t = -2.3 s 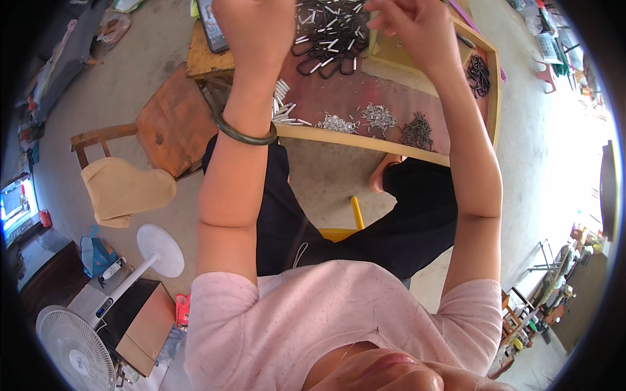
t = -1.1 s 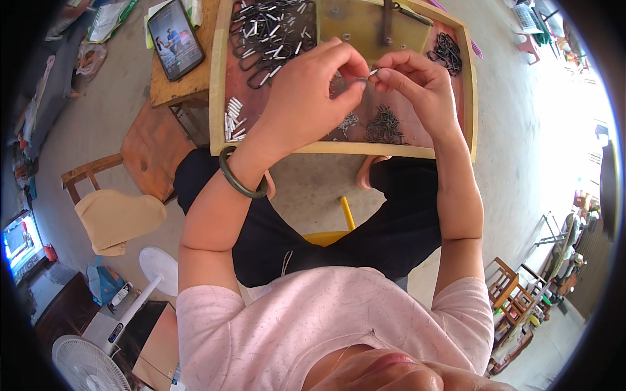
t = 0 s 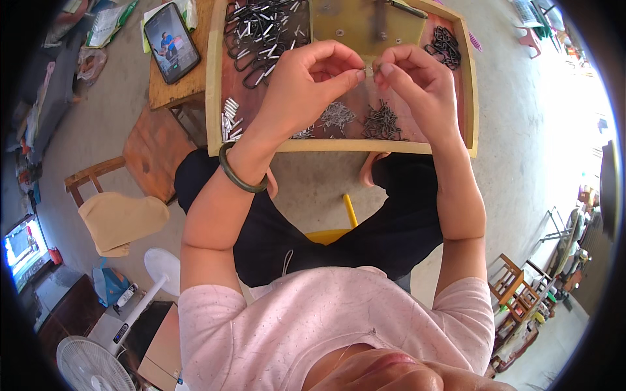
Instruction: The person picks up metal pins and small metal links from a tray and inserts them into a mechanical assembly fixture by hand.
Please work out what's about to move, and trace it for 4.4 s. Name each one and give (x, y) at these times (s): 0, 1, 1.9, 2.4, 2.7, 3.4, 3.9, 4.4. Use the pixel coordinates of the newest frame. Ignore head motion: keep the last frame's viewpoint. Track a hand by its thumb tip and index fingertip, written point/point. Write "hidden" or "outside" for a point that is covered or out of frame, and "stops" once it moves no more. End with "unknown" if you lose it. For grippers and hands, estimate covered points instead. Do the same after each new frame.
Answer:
silver gate tube: (369, 68) hidden hidden hidden (338, 74) (339, 75) (338, 76) hidden
left hand: (360, 75)/(360, 68) (329, 55)/(329, 53) (321, 58)/(321, 56) (326, 74)/(325, 67) (332, 78)/(331, 70) (334, 80)/(332, 71) (336, 80)/(332, 72) (334, 74)/(336, 68)
right hand: (383, 67)/(377, 66) (352, 106)/(350, 100) (351, 105)/(348, 100) (346, 94)/(348, 91) (353, 76)/(346, 81) (353, 75)/(347, 79) stops

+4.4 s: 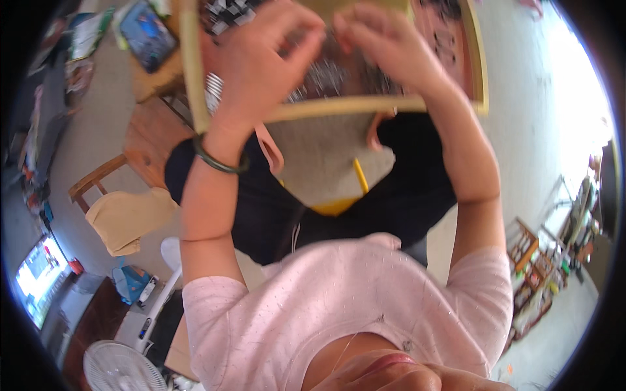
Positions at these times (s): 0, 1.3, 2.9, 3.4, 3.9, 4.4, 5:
black C-shaped carabiner body: (443, 41) (443, 41) (443, 41) (411, 36) outside outside outside
silver gate tube: hidden (332, 30) outside outside outside outside outside
left hand: (314, 32)/(315, 25) (322, 39)/(322, 30) outside outside outside outside outside
right hand: (333, 27)/(328, 34) (340, 31)/(333, 33) outside (419, 37)/(424, 38) outside outside outside

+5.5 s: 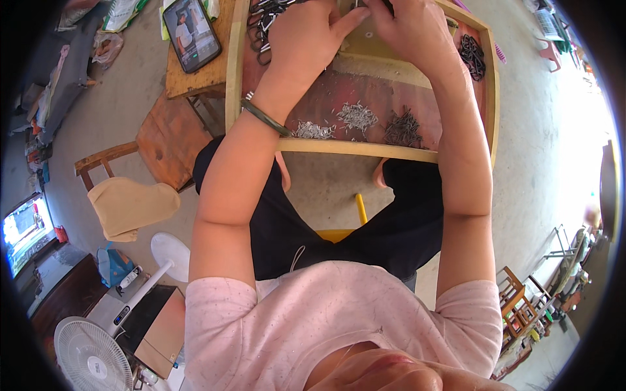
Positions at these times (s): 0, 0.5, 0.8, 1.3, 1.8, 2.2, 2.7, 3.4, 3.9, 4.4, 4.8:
left hand: (350, 27)/(325, 25) (354, 7)/outside (354, 9)/outside (344, 7)/outside (347, 6)/outside stops
right hand: outside outside outside outside (357, 90)/(352, 76) (349, 126)/(347, 119) (349, 134)/(348, 126) (383, 2)/outside outside outside outside

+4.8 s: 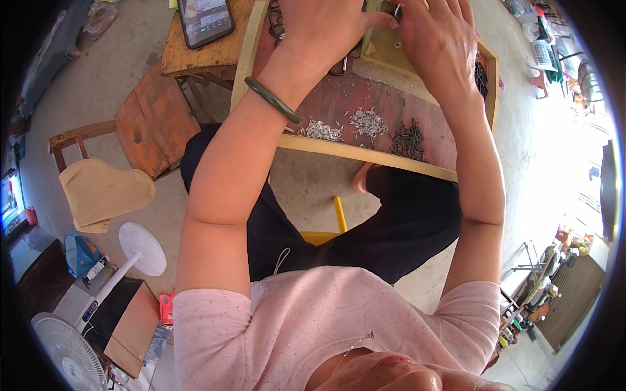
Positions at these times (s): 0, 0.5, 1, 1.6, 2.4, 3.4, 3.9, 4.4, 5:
silver gate tube: hidden hidden hidden hidden (389, 90) (400, 78) (393, 75) (400, 86) (407, 81)
left hand: (385, 9)/outside (385, 14)/outside (389, 15)/outside outside (379, 83)/(381, 74) (397, 81)/(396, 75) (389, 79)/(388, 70) (396, 88)/(395, 79) (402, 84)/(402, 78)
right hand: (413, 8)/outside (408, 7)/outside (430, 0)/outside (355, 81)/(351, 69) (395, 98)/(389, 82) (404, 121)/(406, 119) (411, 105)/(412, 107) (409, 91)/(407, 86) (417, 77)/(409, 71)

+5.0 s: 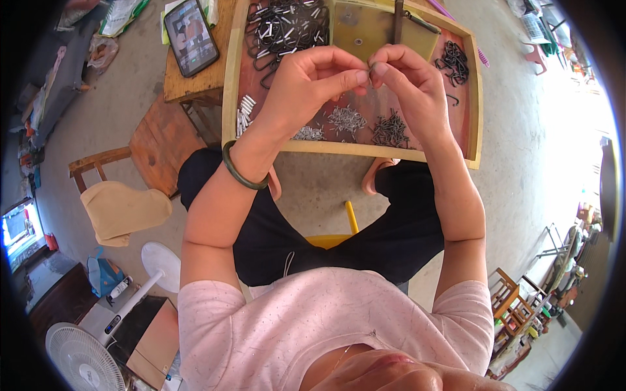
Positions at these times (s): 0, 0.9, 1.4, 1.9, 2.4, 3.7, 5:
silver gate tube: (368, 72) hidden hidden (358, 69) (358, 69) (362, 68) (344, 10)
left hand: (362, 76)/(364, 71) (332, 60)/(333, 59) (343, 68)/(343, 65) (354, 72)/(355, 68) (354, 70)/(356, 68) (344, 74)/(352, 65) (302, 20)/(302, 16)
right hand: (376, 66)/(369, 63) (360, 114)/(356, 108) (351, 102)/(352, 99) (370, 59)/(360, 63) (371, 59)/(361, 63) (368, 74)/(363, 74) (389, 21)/(382, 11)

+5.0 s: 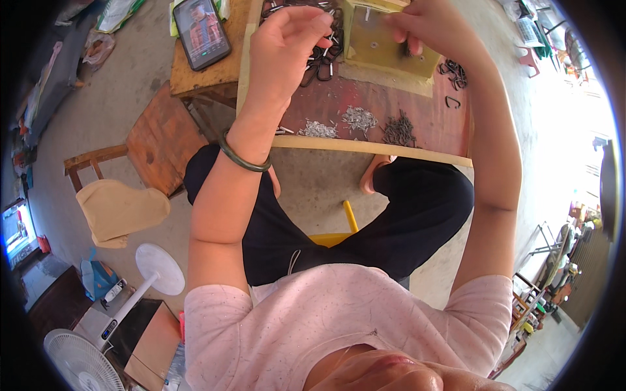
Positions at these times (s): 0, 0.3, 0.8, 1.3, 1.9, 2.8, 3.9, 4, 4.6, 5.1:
black C-shaped carabiner body: (452, 102) (448, 99) (391, 70) (381, 29) (374, 9) (374, 5) (377, 16) (376, 17) (374, 22) (372, 21)
left hand: (321, 20)/(318, 16) (333, 22)/(329, 17) (384, 57)/(382, 67) (377, 33)/(370, 38) (362, 20)/(344, 19) (359, 20)/(342, 20) (368, 2)/outside (363, 4)/outside (357, 19)/outside (353, 19)/outside
right hand: (400, 26)/(393, 16) (456, 92)/(456, 91) (410, 72)/(408, 66) (381, 44)/(382, 8) (376, 28)/outside (373, 27)/outside (379, 12)/outside stops

